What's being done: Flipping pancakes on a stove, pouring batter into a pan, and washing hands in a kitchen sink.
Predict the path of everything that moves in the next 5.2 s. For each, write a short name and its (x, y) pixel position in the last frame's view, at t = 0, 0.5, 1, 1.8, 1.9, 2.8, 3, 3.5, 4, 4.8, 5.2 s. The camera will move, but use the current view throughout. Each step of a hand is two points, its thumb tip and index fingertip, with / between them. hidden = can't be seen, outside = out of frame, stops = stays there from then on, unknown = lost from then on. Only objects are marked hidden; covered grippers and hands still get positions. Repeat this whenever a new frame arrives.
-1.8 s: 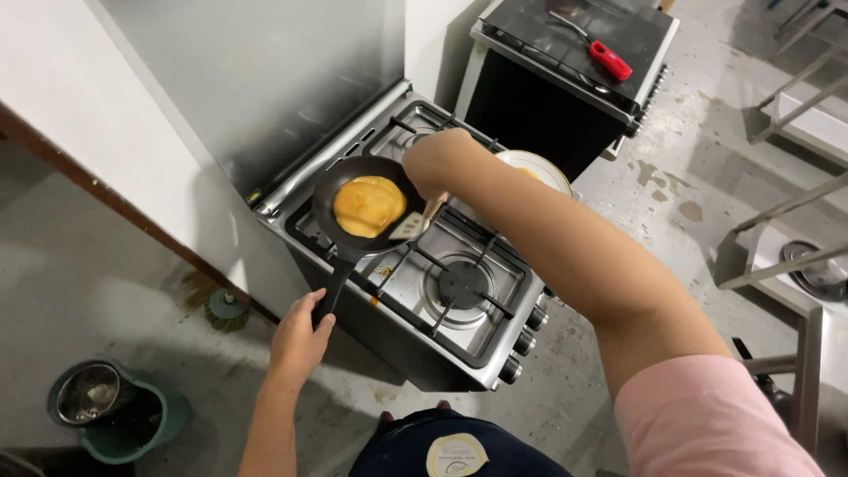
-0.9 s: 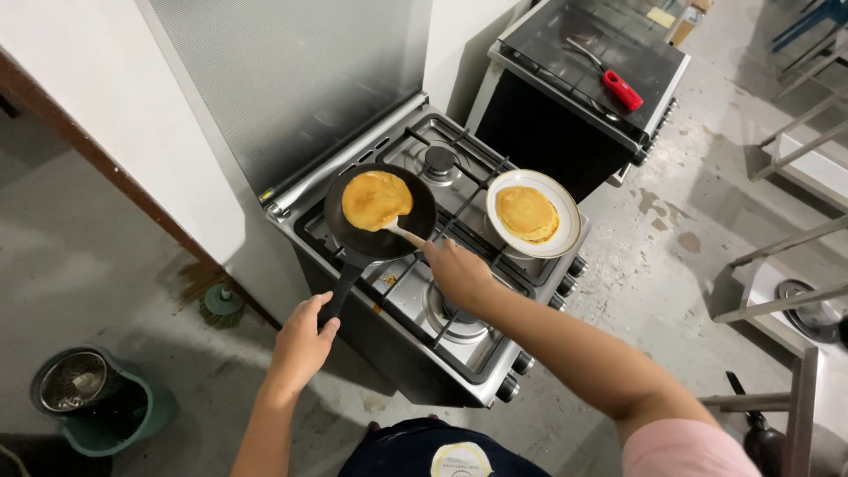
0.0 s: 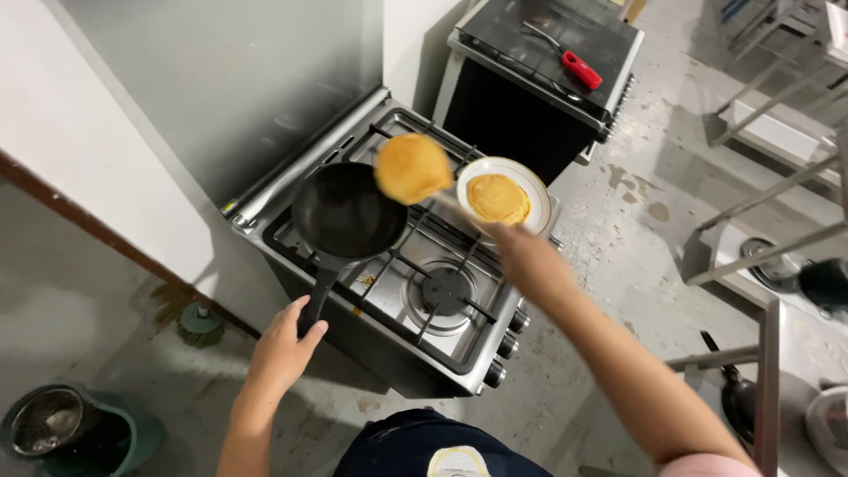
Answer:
white slotted spatula with wooden handle: (458, 209) (545, 214) (542, 193) (545, 184) (551, 186) (559, 195) (576, 211) (714, 343) outside outside outside
golden cooked pancake: (412, 168) (505, 203) (503, 200) (501, 193) (504, 192) (506, 203) stops
steel mixing bowl of batter: (832, 427) (832, 427) (832, 427) (832, 427) (832, 427) (832, 427) (832, 427) (832, 427) (832, 427) (832, 427) outside
left hand: (322, 323)/(303, 297) (313, 300)/(301, 279) (285, 315)/(277, 291) (274, 320)/(267, 296) (276, 320)/(270, 296) (272, 321)/(265, 297) (280, 321)/(272, 296) (393, 323)/(395, 297) (659, 410)/(662, 384) (817, 428)/(803, 417) (843, 395)/(813, 376)
right hand: (497, 243)/(489, 227) (576, 220)/(566, 213) (571, 194)/(564, 187) (572, 184)/(576, 180) (573, 184)/(576, 181) (579, 177)/(584, 171) (607, 195)/(610, 188) (763, 416)/(772, 403) outside outside outside

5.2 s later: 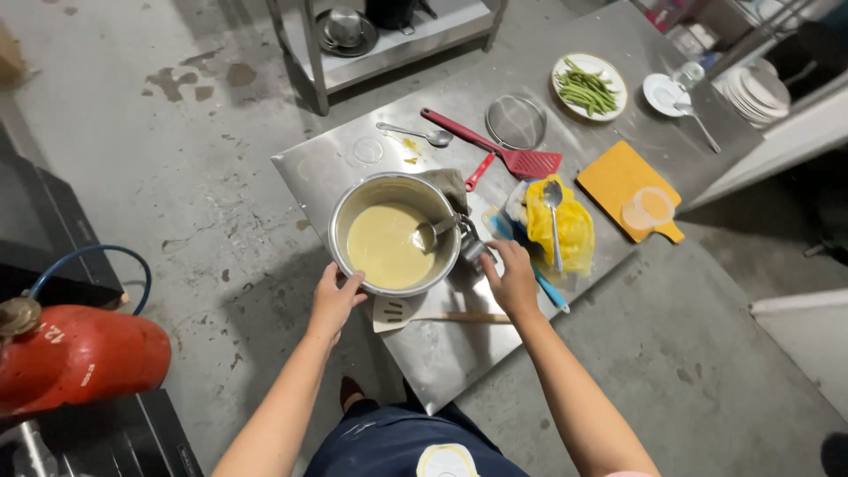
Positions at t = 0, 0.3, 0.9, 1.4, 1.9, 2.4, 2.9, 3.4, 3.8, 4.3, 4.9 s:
steel mixing bowl of batter: (394, 235) (400, 223) (380, 251) outside outside outside outside hidden hidden hidden hidden
bunch of steel measuring cups: (465, 240) (464, 224) (452, 231) (271, 330) outside outside outside outside outside outside outside
left hand: (360, 272)/(346, 259) (368, 257)/(363, 248) (361, 302)/(351, 283) outside outside outside outside outside unknown
right hand: (480, 260)/(485, 248) (461, 222)/(465, 207) (441, 225)/(439, 220) (270, 389)/(251, 389) outside outside outside outside outside unknown

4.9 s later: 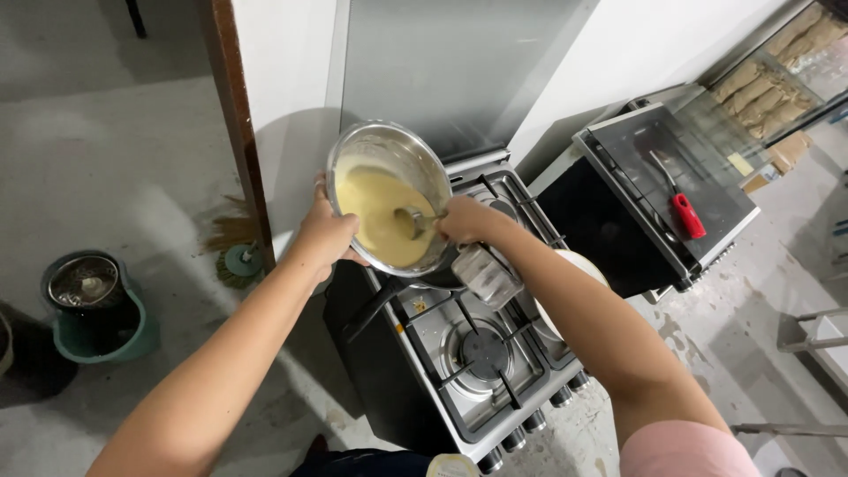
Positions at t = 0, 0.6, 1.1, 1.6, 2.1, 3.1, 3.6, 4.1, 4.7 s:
steel mixing bowl of batter: (390, 197) (389, 192) (385, 193) (375, 193) (368, 186) (368, 193) (366, 191) (364, 193) (395, 183)
bunch of steel measuring cups: (466, 252) (476, 265) (514, 264) (522, 268) (504, 261) (544, 245) (546, 248) (540, 250) (536, 253)
left hand: (356, 221)/(327, 170) (351, 222)/(327, 173) (348, 226)/(327, 183) (341, 230)/(318, 188) (331, 225)/(322, 194) (328, 228)/(327, 207) (327, 227)/(332, 211) (324, 228)/(325, 210) (352, 216)/(339, 187)
right hand: (436, 226)/(444, 237) (454, 234)/(458, 251) (506, 226)/(507, 237) (515, 231)/(517, 244) (487, 235)/(492, 245) (532, 253)/(532, 252) (536, 261)/(532, 252) (530, 266)/(529, 257) (515, 259)/(513, 255)

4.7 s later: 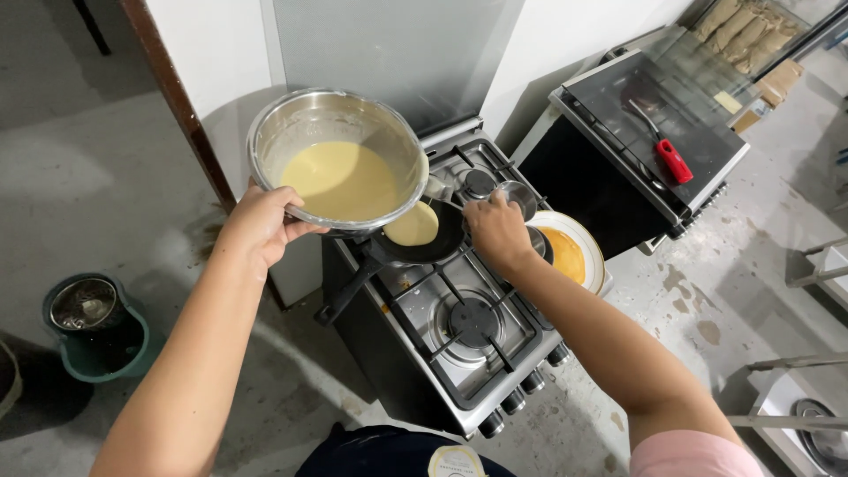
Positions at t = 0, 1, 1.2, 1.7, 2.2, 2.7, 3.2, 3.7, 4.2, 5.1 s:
steel mixing bowl of batter: (338, 160) (339, 160) (338, 160) (330, 159) (335, 166) (342, 177) (387, 184) (624, 315) outside outside
bunch of steel measuring cups: (496, 212) (490, 220) (485, 219) (480, 218) (484, 238) (495, 218) (488, 262) (695, 430) outside outside
left hand: (296, 198)/(284, 173) (297, 197)/(289, 174) (296, 197)/(291, 175) (291, 198)/(291, 179) (295, 202)/(297, 186) (308, 209)/(308, 184) (345, 218)/(354, 199) (550, 325)/(550, 294) outside outside
right hand: (475, 221)/(473, 218) (465, 227)/(466, 225) (459, 229)/(461, 228) (458, 225)/(456, 224) (471, 208)/(479, 222) (489, 172)/(495, 197) (473, 216)/(485, 245) (674, 396)/(685, 407) outside outside

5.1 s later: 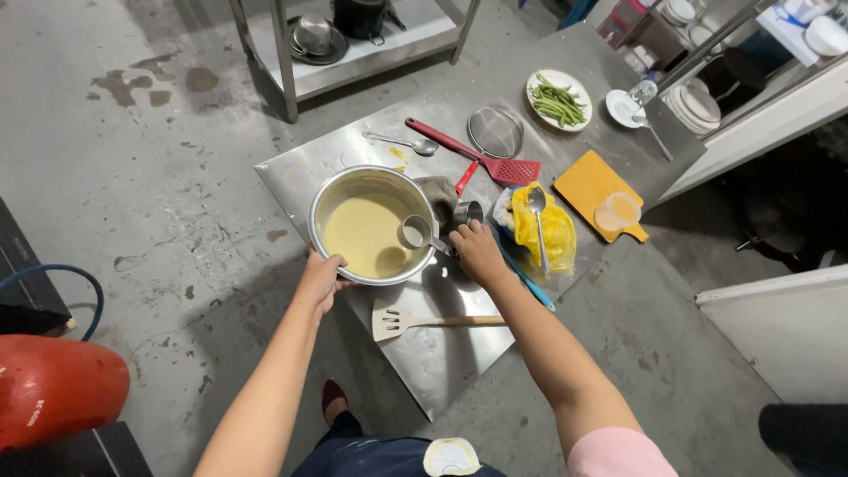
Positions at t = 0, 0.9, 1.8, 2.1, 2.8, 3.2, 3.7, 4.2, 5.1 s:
steel mixing bowl of batter: (372, 225) (411, 234) stops
bunch of steel measuring cups: (450, 235) (462, 256) (480, 299) stops
left hand: (343, 259)/(332, 234) (368, 289)/(322, 290) outside outside outside outside outside outside outside
right hand: (460, 248)/(455, 241) (453, 259)/(455, 247) (438, 270)/(443, 258) (368, 325)/(370, 317) outside outside outside outside outside

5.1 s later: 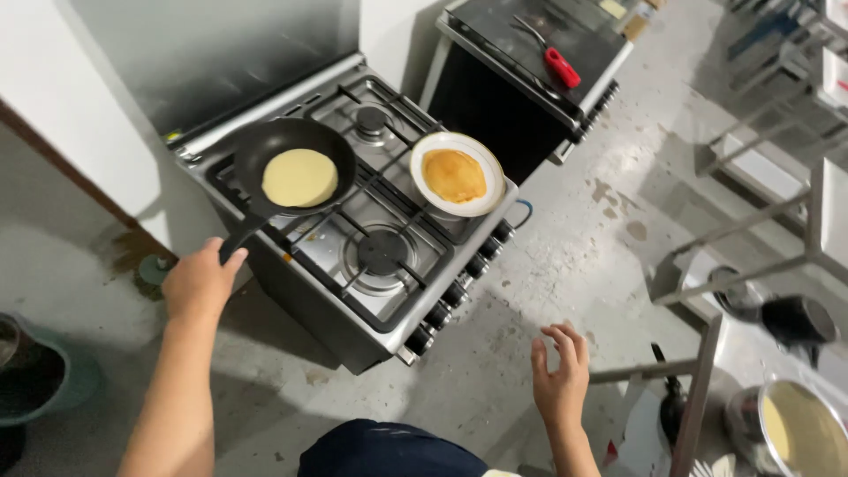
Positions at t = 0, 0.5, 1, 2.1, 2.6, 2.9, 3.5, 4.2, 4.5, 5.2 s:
black frying pan: (295, 167) (276, 181) hidden (275, 154) (275, 154) (275, 154) (275, 154) hidden hidden hidden
white slotted spatula with wooden handle: (709, 469) (709, 469) (709, 469) (622, 431) (543, 393) (466, 423) outside outside outside hidden
left hand: (243, 252)/(224, 254) (228, 270)/(186, 257) (326, 272)/(322, 256) (519, 391)/(514, 371) (563, 437)/(558, 435) (499, 455)/(494, 454) outside outside outside unknown
right hand: (539, 341)/(547, 330) (556, 374)/(568, 363) (670, 441)/(698, 426) (640, 476)/(671, 466) (602, 460)/(597, 424) outside/(520, 448) outside outside outside unknown

